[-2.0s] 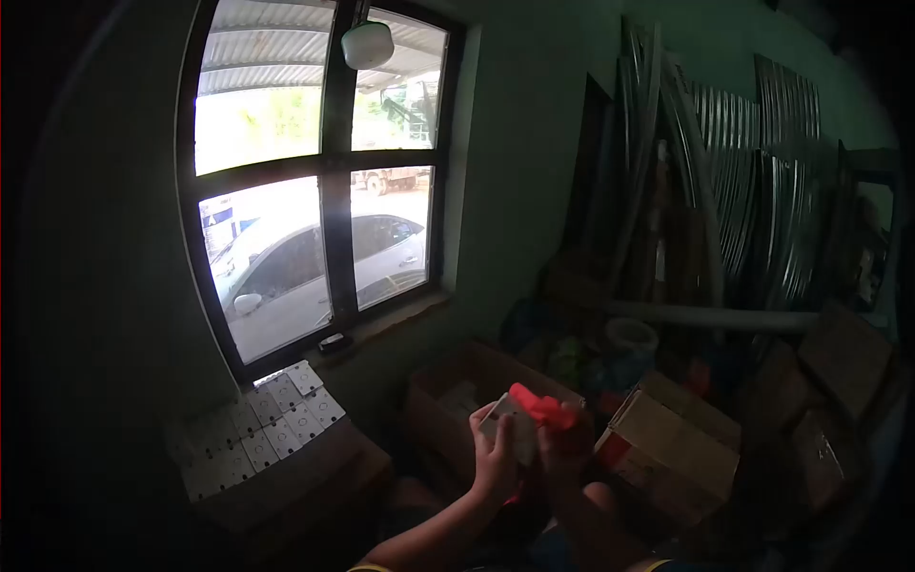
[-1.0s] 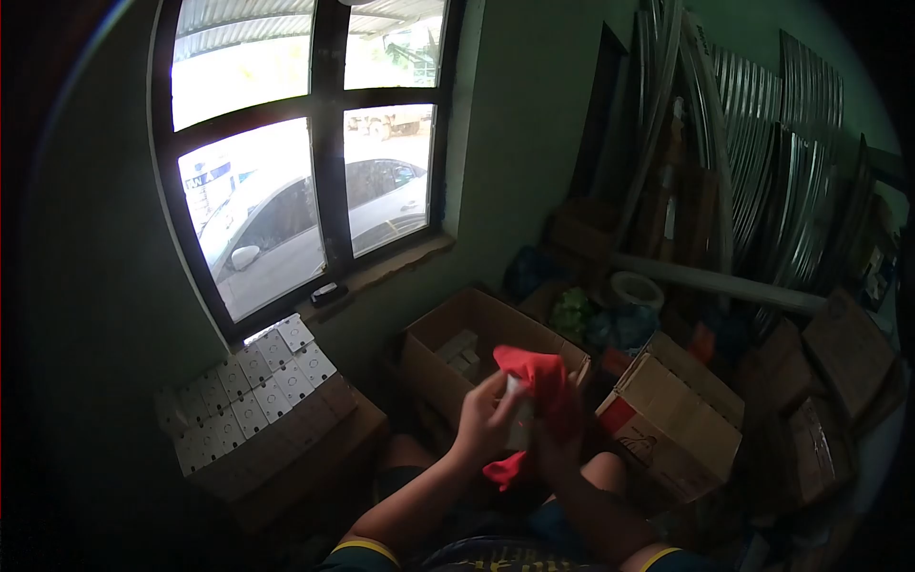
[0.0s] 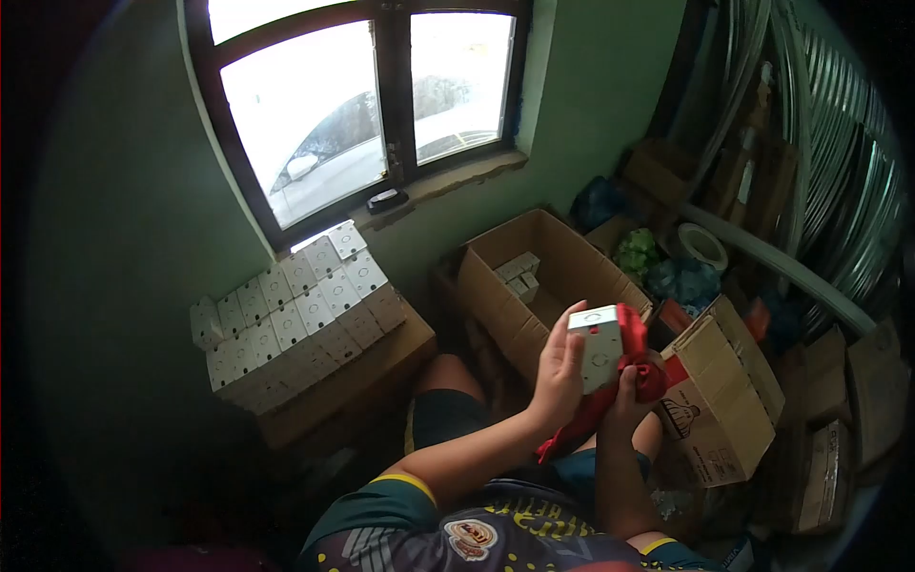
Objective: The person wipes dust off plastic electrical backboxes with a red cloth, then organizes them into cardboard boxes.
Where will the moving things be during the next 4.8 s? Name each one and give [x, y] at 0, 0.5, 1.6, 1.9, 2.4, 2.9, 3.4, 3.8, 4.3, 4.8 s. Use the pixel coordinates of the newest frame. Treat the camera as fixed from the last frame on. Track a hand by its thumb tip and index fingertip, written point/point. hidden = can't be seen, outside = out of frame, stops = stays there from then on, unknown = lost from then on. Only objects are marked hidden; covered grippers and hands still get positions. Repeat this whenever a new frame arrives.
red cloth: [629, 375] [651, 334] [619, 349] [640, 332] [632, 325] [622, 365] [658, 343] [713, 378] [704, 421] [702, 424]
white plastic backbox: [596, 347] [615, 380] [651, 342] [667, 351] [675, 326] [677, 330] [692, 309] [549, 297] [339, 291] [317, 303]
left hand: [581, 336]/[586, 306] [624, 375]/[620, 327] [586, 332]/[594, 316] [595, 344]/[600, 331] [587, 316]/[605, 309] [568, 290]/[591, 279] [628, 347]/[666, 281] [495, 312]/[529, 247] [296, 303]/[309, 250] [280, 315]/[291, 272]
right hand: [633, 367]/[639, 347] [672, 363]/[687, 315] [574, 386]/[608, 343] [620, 351]/[667, 315] [597, 357]/[637, 314] [606, 359]/[634, 312] [632, 343]/[664, 311] [740, 351]/[755, 344] [725, 401]/[744, 400] [725, 401]/[743, 399]

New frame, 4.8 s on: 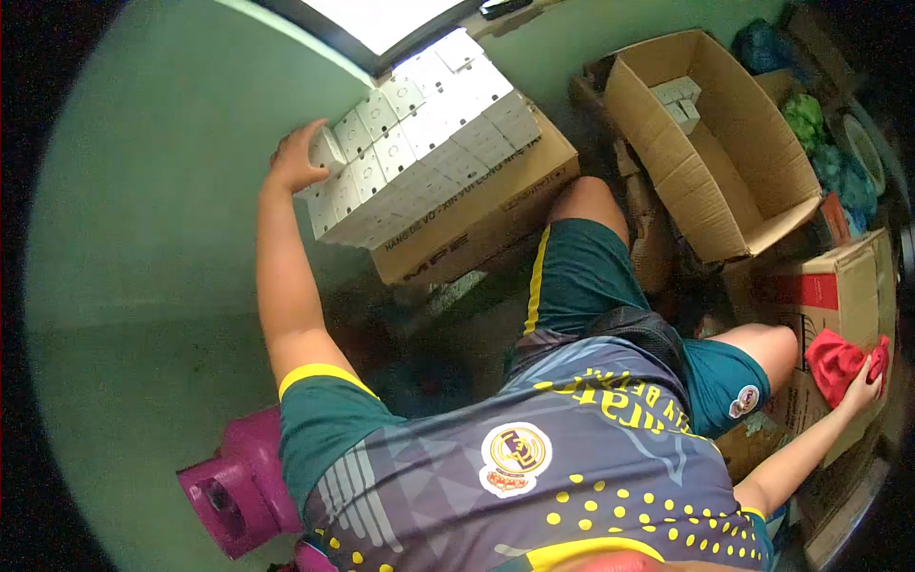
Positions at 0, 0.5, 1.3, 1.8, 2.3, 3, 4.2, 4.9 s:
red cloth: [841, 365] [841, 365] [855, 337] hidden [893, 363] [826, 228] [835, 401] [876, 281]
white plastic backbox: [326, 150] [326, 151] hidden hidden hidden [258, 190] stops
white plastic backbox: hidden hidden hidden hidden [722, 105] [742, 185] [795, 181] [797, 239]
left hand: [321, 170]/[323, 120] [319, 170]/[323, 127] [714, 74]/[741, 69] [663, 113]/[661, 95] [726, 117]/[721, 91] [754, 213]/[702, 101] [774, 194]/[793, 189] [809, 280]/[806, 215]
right hand: [870, 354]/[885, 366] [871, 357]/[882, 368] [874, 302]/[894, 305] unknown

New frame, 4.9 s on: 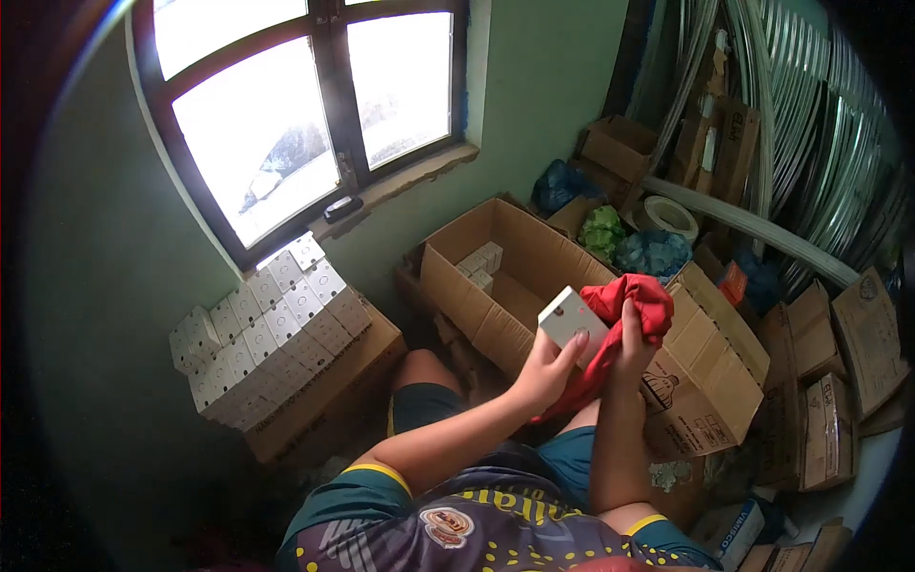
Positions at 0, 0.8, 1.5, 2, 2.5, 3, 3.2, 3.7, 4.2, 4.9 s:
red cloth: [623, 317] [563, 325] [609, 313] [620, 319] [588, 324] [558, 305] [588, 295] [609, 300] [613, 312] [552, 380]
white plastic backbox: [572, 325] [547, 297] [562, 307] [572, 345] [555, 322] [527, 283] [584, 329] [594, 328] [584, 341] [563, 298]
left hand: [580, 334]/[577, 314] [534, 295]/[545, 282] [492, 290]/[542, 282] [547, 326]/[561, 310] [557, 313]/[564, 305] [523, 280]/[542, 270] [581, 340]/[576, 305] [589, 344]/[590, 312] [598, 371]/[596, 315] [537, 342]/[577, 280]
right hand: [627, 304]/[634, 291] [546, 346]/[588, 308] [594, 309]/[614, 289] [627, 292]/[635, 279] [574, 332]/[603, 293] [551, 356]/[564, 303] [642, 316]/[620, 276] [654, 299]/[654, 271] [642, 313]/[627, 306] [571, 308]/[572, 296]

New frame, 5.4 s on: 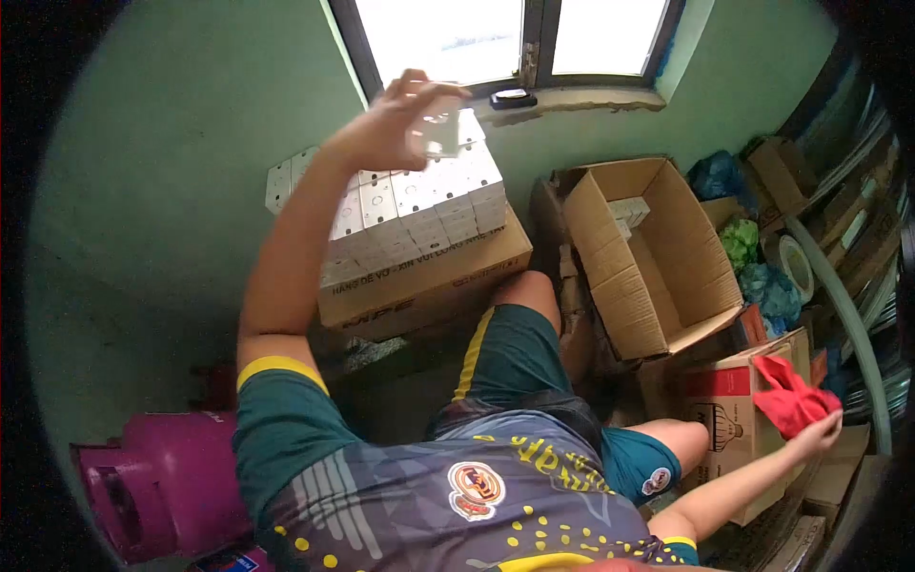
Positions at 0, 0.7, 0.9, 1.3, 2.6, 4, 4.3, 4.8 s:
red cloth: [793, 398] [785, 415] [784, 414] [785, 413] [774, 378] [762, 349] [721, 350] [754, 339]
white plastic backbox: [436, 129] [340, 165] [339, 167] [340, 164] hidden [336, 163] stops
white plastic backbox: hidden hidden hidden hidden hidden [720, 271] [713, 317] [721, 337]
left hand: [420, 157]/[465, 92] [333, 187]/[350, 140] [326, 191]/[347, 144] [323, 187]/[349, 140] [667, 248]/[689, 213] [710, 279]/[720, 246] [723, 329]/[706, 261] [728, 358]/[739, 311]
right hand: [838, 410]/[837, 413] [790, 408]/[800, 408] [790, 411]/[799, 410] [790, 410]/[800, 410] [786, 363]/[794, 370] [784, 346]/[786, 340] [732, 338]/[749, 318] [780, 347]/[751, 311]

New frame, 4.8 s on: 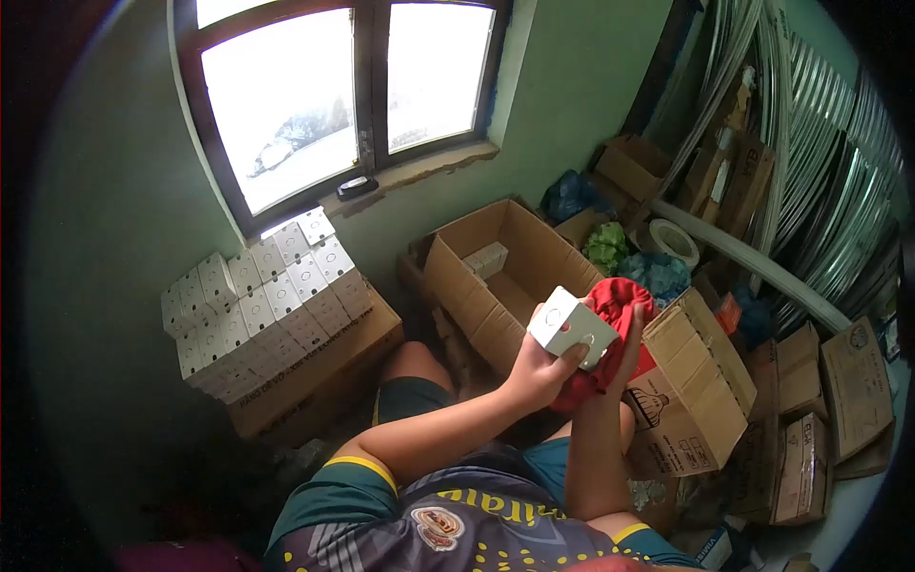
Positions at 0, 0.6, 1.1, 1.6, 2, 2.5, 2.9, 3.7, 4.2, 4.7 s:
red cloth: [618, 317] [669, 336] [642, 331] [633, 341] [586, 351] [611, 336] [565, 342] [592, 343] [650, 365] [628, 348]
white plastic backbox: [572, 329] [595, 341] [590, 325] [601, 329] [560, 322] [568, 337] [523, 367] [557, 351] [583, 364] [587, 368]
left hand: [585, 342]/[582, 301] [592, 344]/[607, 316] [599, 335]/[584, 305] [618, 340]/[612, 317] [563, 310]/[562, 292] [555, 316]/[578, 312] [505, 290]/[537, 290] [544, 341]/[532, 312] [586, 361]/[576, 335] [583, 340]/[586, 305]
right hand: [645, 312]/[606, 296] [690, 334]/[678, 307] [644, 327]/[671, 305] [613, 348]/[650, 305] [551, 384]/[604, 325] [587, 346]/[626, 314] [543, 366]/[561, 299] [596, 330]/[602, 313] [679, 379]/[657, 351] [622, 366]/[638, 330]

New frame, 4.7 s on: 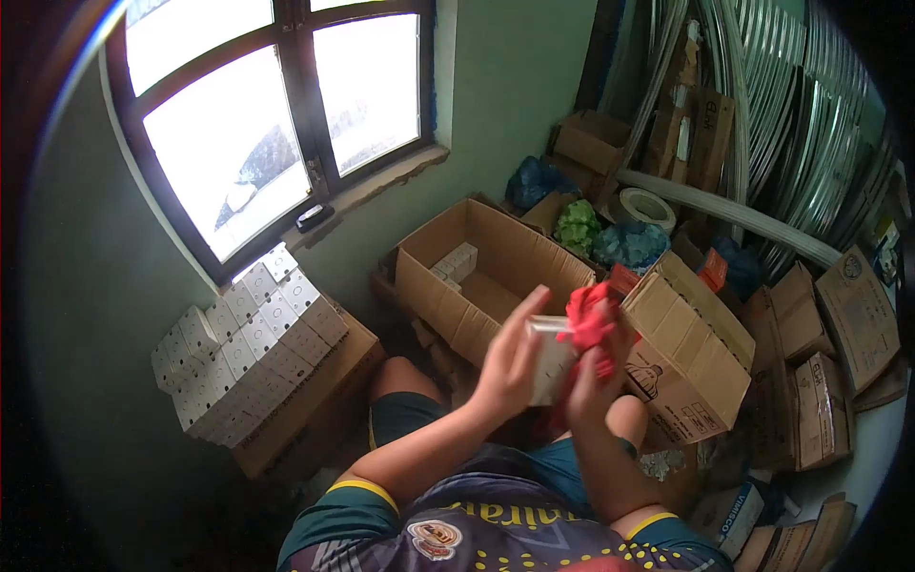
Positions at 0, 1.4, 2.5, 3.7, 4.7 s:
red cloth: [592, 329] [585, 358] [593, 344] [686, 315] [685, 314]
white plastic backbox: [550, 357] [550, 343] [545, 349] [218, 310] [218, 313]
left hand: [539, 330]/[540, 293] [525, 326]/[533, 288] [533, 392]/[589, 355] [223, 335]/[224, 290] [225, 335]/[219, 290]
right hand: [588, 349]/[601, 309] [584, 322]/[562, 308] [605, 337]/[570, 310] [686, 306]/[702, 297] [682, 307]/[701, 296]

